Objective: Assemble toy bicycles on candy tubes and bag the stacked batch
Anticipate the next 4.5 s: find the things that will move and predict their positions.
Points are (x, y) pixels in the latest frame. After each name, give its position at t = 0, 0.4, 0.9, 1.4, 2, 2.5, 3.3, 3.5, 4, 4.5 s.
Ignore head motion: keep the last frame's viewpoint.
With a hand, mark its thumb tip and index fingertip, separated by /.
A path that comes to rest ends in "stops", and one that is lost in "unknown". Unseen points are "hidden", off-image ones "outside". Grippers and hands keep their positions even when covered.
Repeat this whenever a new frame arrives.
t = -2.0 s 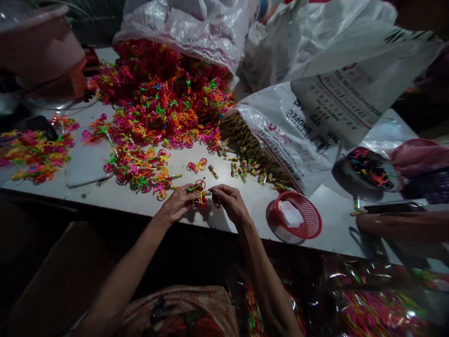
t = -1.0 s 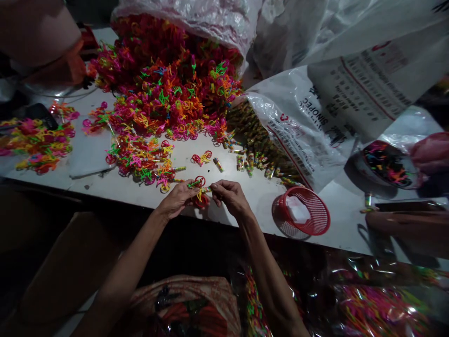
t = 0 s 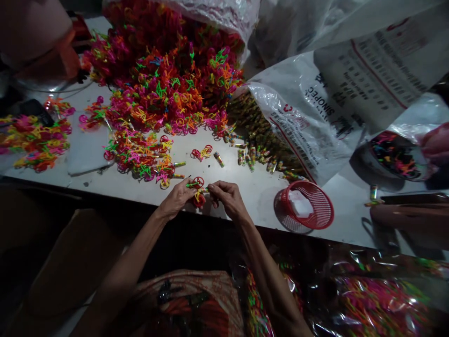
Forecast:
yellow toy bicycle with red wheels: (202, 153) (202, 153) (202, 153) (211, 161) (205, 182) (203, 183) (194, 181) (189, 181) hidden hidden
gold candy tube: (219, 159) (219, 159) (218, 157) (225, 168) (216, 182) (212, 186) (201, 183) (196, 180) hidden hidden
left hand: (204, 189)/(199, 187) (204, 189)/(198, 187) (183, 151)/(186, 143) (213, 163)/(213, 164) (209, 179)/(205, 181) (208, 183)/(203, 182) (199, 179)/(193, 183) (195, 178)/(193, 181) (165, 128)/(169, 126) unknown
right hand: (208, 184)/(210, 194) (204, 184)/(205, 194) (220, 161)/(220, 161) (223, 170)/(223, 172) (219, 182)/(216, 181) (214, 189)/(212, 184) (203, 183)/(202, 180) (199, 180)/(198, 178) (243, 158)/(245, 157) (234, 165)/(231, 165)

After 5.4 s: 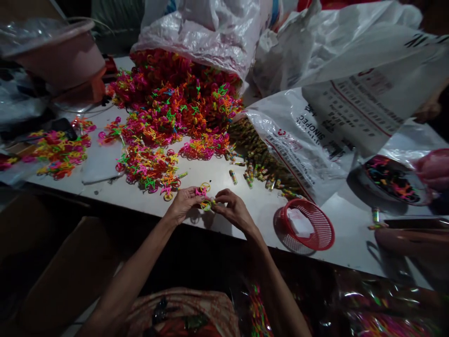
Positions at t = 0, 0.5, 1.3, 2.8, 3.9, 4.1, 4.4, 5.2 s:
gold candy tube: (233, 177) (233, 177) (233, 177) (235, 177) (228, 179) (226, 180) (218, 184) (215, 194)
orange toy bicycle with a green wheel: hidden hidden hidden hidden (199, 163) (200, 177) (202, 182) (203, 201)
left hand: (209, 197)/(204, 192) (207, 200)/(205, 195) (204, 203)/(205, 199) (150, 156)/(153, 152) (206, 162)/(205, 162) (208, 174)/(204, 180) (209, 184)/(206, 183) (207, 195)/(202, 192)
right hand: (212, 204)/(214, 203) (213, 196)/(214, 195) (210, 200)/(212, 199) (233, 178)/(231, 174) (227, 177)/(227, 178) (226, 178)/(227, 179) (217, 184)/(217, 182) (214, 191)/(212, 192)

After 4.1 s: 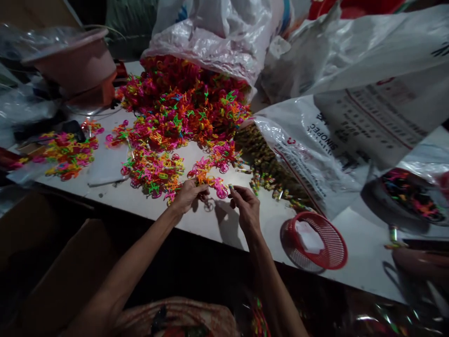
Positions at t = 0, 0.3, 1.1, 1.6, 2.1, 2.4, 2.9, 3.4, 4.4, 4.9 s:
gold candy tube: (232, 189) (223, 193) (220, 205) (219, 206) (216, 211) (214, 213) hidden hidden hidden hidden
orange toy bicycle with a green wheel: (204, 184) (206, 189) (207, 210) (208, 200) (206, 206) (204, 208) hidden hidden hidden hidden
gold candy tube: hidden hidden hidden hidden hidden hidden hidden (251, 190) (218, 213) (217, 216)
left hand: (213, 183)/(208, 188) (213, 193)/(210, 191) (211, 205)/(206, 201) (215, 206)/(211, 204) (209, 211)/(208, 209) (208, 214)/(208, 212) (172, 186)/(168, 183) (205, 210)/(215, 209) (215, 216)/(211, 210) (212, 220)/(208, 210)
right hand: (231, 187)/(231, 187) (222, 193)/(221, 191) (218, 201)/(216, 201) (218, 203)/(220, 202) (216, 208)/(214, 208) (214, 211)/(212, 208) (223, 193)/(223, 184) (251, 192)/(250, 193) (219, 214)/(217, 211) (219, 217)/(218, 212)

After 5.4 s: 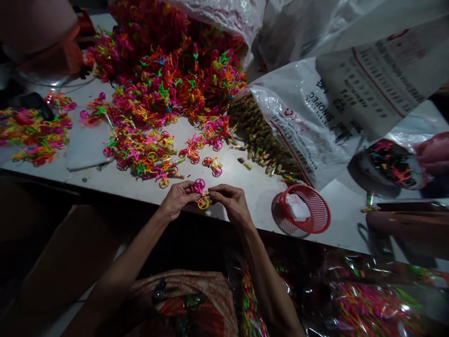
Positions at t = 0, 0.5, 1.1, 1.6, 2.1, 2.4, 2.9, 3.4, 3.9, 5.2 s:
pink toy bicycle with pink and yellow wheels: (201, 193) (184, 188) (148, 157) hidden hidden hidden hidden hidden hidden hidden
gold candy tube: (208, 194) (192, 187) hidden hidden hidden hidden hidden hidden hidden hidden
orange toy bicycle with red wheels: (189, 154) (189, 154) (189, 154) (193, 152) (208, 173) (213, 175) (210, 179) (207, 181) (204, 184) hidden
gold candy tube: hidden hidden hidden (243, 160) (219, 174) (219, 178) (219, 176) (217, 181) (212, 187) hidden
left hand: (206, 196)/(201, 187) (189, 192)/(189, 182) (154, 161)/(149, 146) (201, 156)/(209, 155) (211, 174)/(208, 166) (213, 179)/(210, 170) (218, 176)/(211, 171) (212, 180)/(207, 180) (208, 186)/(205, 187) (215, 184)/(209, 184)
right hand: (208, 192)/(208, 190) (192, 187)/(192, 186) (213, 169)/(213, 160) (244, 165)/(242, 166) (220, 174)/(216, 172) (211, 180)/(210, 177) (222, 173)/(220, 173) (219, 180)/(220, 179) (212, 188)/(213, 185) (225, 179)/(228, 178)

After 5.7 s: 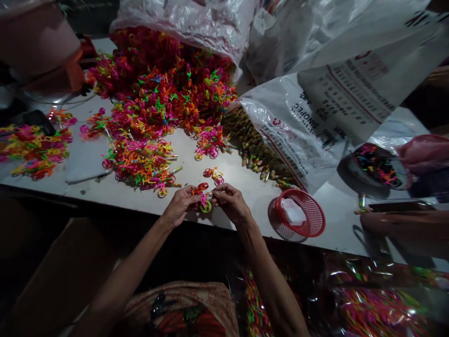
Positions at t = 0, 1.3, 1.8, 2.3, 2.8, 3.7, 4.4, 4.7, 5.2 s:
pink toy bicycle with red and green wheels: (204, 197) (195, 196) hidden hidden hidden hidden hidden hidden hidden
gold candy tube: (213, 194) (202, 197) hidden hidden hidden hidden hidden hidden hidden
yellow toy bicycle with red and pink wheels: (214, 175) (214, 175) (214, 175) (210, 187) (209, 194) (196, 195) (196, 198) hidden hidden
gold candy tube: hidden hidden hidden (244, 173) (216, 192) (204, 195) (202, 199) hidden hidden
left hand: (207, 195)/(202, 192) (200, 196)/(193, 195) (192, 166)/(200, 157) (212, 185)/(211, 183) (210, 196)/(205, 187) (199, 197)/(192, 190) (198, 200)/(192, 193) (157, 162)/(152, 154) (207, 152)/(212, 145)
right hand: (213, 192)/(216, 191) (201, 193)/(202, 195) (247, 158)/(247, 156) (240, 170)/(241, 167) (217, 188)/(218, 188) (205, 191)/(206, 191) (199, 196)/(201, 197) (216, 168)/(217, 163) (228, 169)/(226, 171)

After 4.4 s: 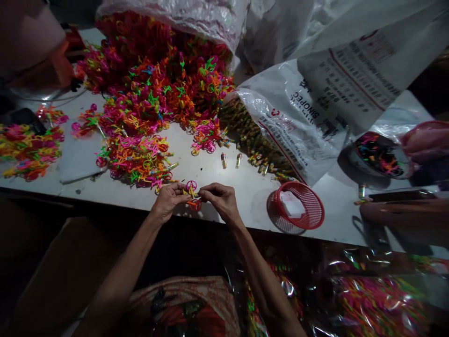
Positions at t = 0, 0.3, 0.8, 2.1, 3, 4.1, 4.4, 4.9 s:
gold candy tube: (224, 161) (224, 161) (225, 163) (227, 170) (209, 187) hidden hidden hidden
gold candy tube: (239, 160) (239, 160) (239, 160) (239, 160) (239, 160) (239, 162) (239, 172) (208, 191)
orange toy bicycle with a pink wheel: hidden hidden hidden (197, 151) (203, 185) hidden hidden hidden
pink toy bicycle with pink and yellow wheels: hidden hidden hidden hidden (190, 156) (196, 153) (202, 162) (201, 195)
left hand: (195, 197)/(190, 190) (151, 159)/(145, 151) (204, 147)/(209, 139) (203, 154)/(198, 156) (207, 187)/(205, 188) (196, 153)/(202, 144) (203, 165)/(199, 164) (205, 192)/(202, 191)
right hand: (196, 192)/(198, 193) (213, 163)/(215, 158) (226, 163)/(224, 166) (226, 170)/(222, 169) (211, 186)/(210, 184) (236, 162)/(236, 165) (229, 169)/(232, 171) (209, 188)/(208, 189)

